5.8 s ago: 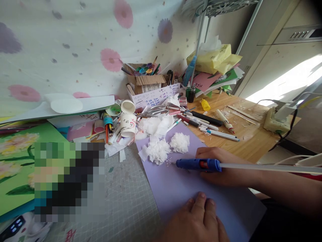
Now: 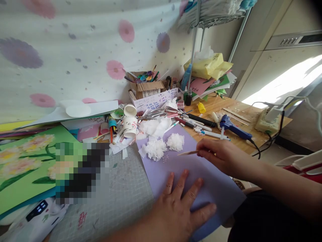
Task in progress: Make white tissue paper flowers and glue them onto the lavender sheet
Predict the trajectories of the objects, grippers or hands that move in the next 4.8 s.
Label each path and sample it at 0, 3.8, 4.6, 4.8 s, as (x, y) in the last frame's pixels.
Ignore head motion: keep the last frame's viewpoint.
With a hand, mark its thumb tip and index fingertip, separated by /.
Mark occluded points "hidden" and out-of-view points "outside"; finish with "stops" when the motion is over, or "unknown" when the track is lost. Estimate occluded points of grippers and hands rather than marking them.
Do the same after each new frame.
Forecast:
small wooden stick: (189, 153) (180, 149) (177, 142) (175, 138)
lavender paper sheet: (186, 176) (180, 185) stops
left hand: (200, 221)/(216, 205) (153, 164)/(161, 163) (151, 144)/(153, 148) (160, 156)/(163, 159)
right hand: (201, 152)/(198, 155) (181, 134)/(183, 142) (183, 131)/(181, 137) (183, 131)/(177, 137)

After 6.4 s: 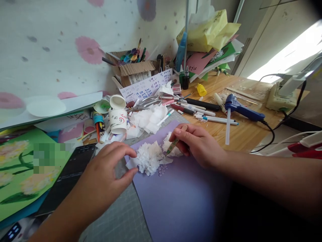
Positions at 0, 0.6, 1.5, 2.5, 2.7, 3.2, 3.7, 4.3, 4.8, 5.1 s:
small wooden stick: (173, 146) (171, 148) (172, 144) (166, 150) (165, 152) (171, 153) (173, 153) (168, 157) (169, 151) (167, 156)
left hand: (136, 163)/(134, 156) (130, 160)/(131, 163) (145, 154)/(146, 157) (158, 162)/(160, 164) (159, 160)/(160, 162) (124, 144)/(127, 140) (147, 126)/(145, 127) (146, 164)/(149, 168) (154, 169)/(157, 173) (157, 170)/(159, 174)
right hand: (172, 131)/(173, 144) (167, 143)/(169, 152) (174, 133)/(173, 145) (161, 147)/(167, 156) (163, 145)/(168, 155) (169, 143)/(171, 156) (171, 142)/(172, 153) (164, 155)/(166, 164) (169, 145)/(170, 155) (167, 149)/(167, 158)

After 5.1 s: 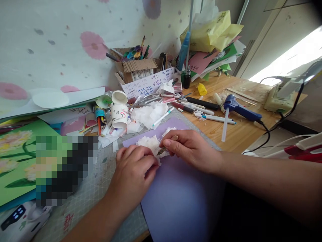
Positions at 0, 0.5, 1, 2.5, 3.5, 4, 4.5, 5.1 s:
small wooden stick: (165, 149) (163, 152) (163, 151) (163, 148) (166, 149) (164, 150) (161, 155) (161, 154)
left hand: (155, 163)/(157, 167) (154, 161)/(156, 164) (152, 155)/(155, 157) (150, 129)/(146, 124) (148, 160)/(151, 163) (153, 164)/(154, 166) (150, 164)/(153, 167) (150, 156)/(152, 159)
right hand: (165, 141)/(165, 150) (160, 149)/(161, 157) (160, 145)/(162, 153) (163, 142)/(166, 152) (165, 142)/(168, 152) (166, 144)/(164, 152) (157, 153)/(159, 159) (159, 145)/(163, 155)

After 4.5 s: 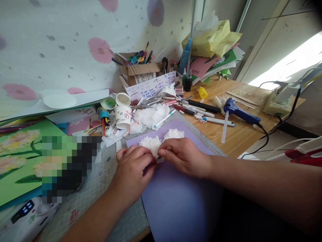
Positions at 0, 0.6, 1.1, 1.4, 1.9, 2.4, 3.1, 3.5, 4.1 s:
left hand: (152, 163)/(155, 166) (152, 156)/(154, 158) (145, 144)/(146, 145) (146, 128)/(145, 125) (147, 117)/(149, 119) (149, 164)/(152, 169) (152, 163)/(154, 166) (150, 159)/(152, 162) (152, 153)/(152, 155)
right hand: (159, 152)/(161, 158) (161, 145)/(165, 154) (160, 145)/(160, 153) (162, 145)/(162, 152) (163, 146)/(163, 153) (164, 146)/(164, 152) (157, 150)/(159, 155) stops

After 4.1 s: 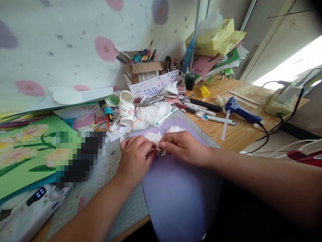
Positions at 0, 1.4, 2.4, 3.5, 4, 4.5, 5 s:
left hand: (154, 148)/(154, 150) (149, 129)/(151, 132) (152, 157)/(154, 161) (155, 155)/(157, 159) (156, 155)/(157, 158) (157, 155)/(158, 156) (130, 137)/(133, 136)
right hand: (161, 144)/(163, 151) (163, 144)/(163, 149) (162, 146)/(161, 151) (161, 140)/(164, 149) (159, 144)/(162, 152) (162, 143)/(170, 154) (164, 146)/(168, 156)

